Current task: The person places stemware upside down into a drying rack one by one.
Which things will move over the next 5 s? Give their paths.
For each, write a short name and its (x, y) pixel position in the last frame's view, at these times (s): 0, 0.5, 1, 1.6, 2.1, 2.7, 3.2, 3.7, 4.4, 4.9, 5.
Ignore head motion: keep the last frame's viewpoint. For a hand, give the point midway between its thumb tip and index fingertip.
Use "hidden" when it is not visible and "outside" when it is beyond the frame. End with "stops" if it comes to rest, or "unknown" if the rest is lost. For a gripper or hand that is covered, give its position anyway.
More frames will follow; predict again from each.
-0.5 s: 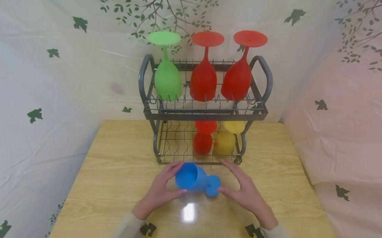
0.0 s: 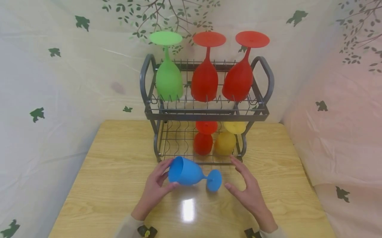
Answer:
blue plastic goblet: (193, 174) (193, 170) (194, 168) (195, 166) (200, 170) (199, 167) (202, 165) (203, 165) stops
left hand: (177, 171) (173, 169) (171, 167) (170, 166) (177, 171) (177, 170) (180, 168) (181, 168) (182, 168) (170, 168) (168, 168)
right hand: (229, 171) (228, 170) (227, 169) (226, 169) (232, 165) (229, 166) (215, 170) (209, 169) (207, 166) stops

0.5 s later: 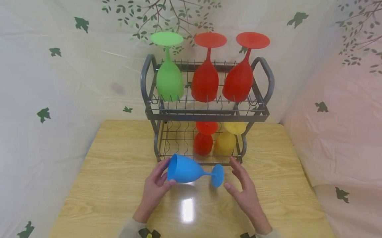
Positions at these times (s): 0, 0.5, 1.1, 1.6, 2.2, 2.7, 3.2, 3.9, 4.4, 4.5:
blue plastic goblet: (193, 171) (194, 168) (195, 167) (200, 171) (199, 167) (202, 165) (203, 165) stops
left hand: (174, 169) (171, 167) (170, 167) (177, 171) (178, 170) (180, 168) (182, 168) (183, 168) (170, 168) (168, 168)
right hand: (228, 171) (227, 169) (226, 169) (232, 165) (229, 166) (215, 170) (209, 169) (208, 167) stops

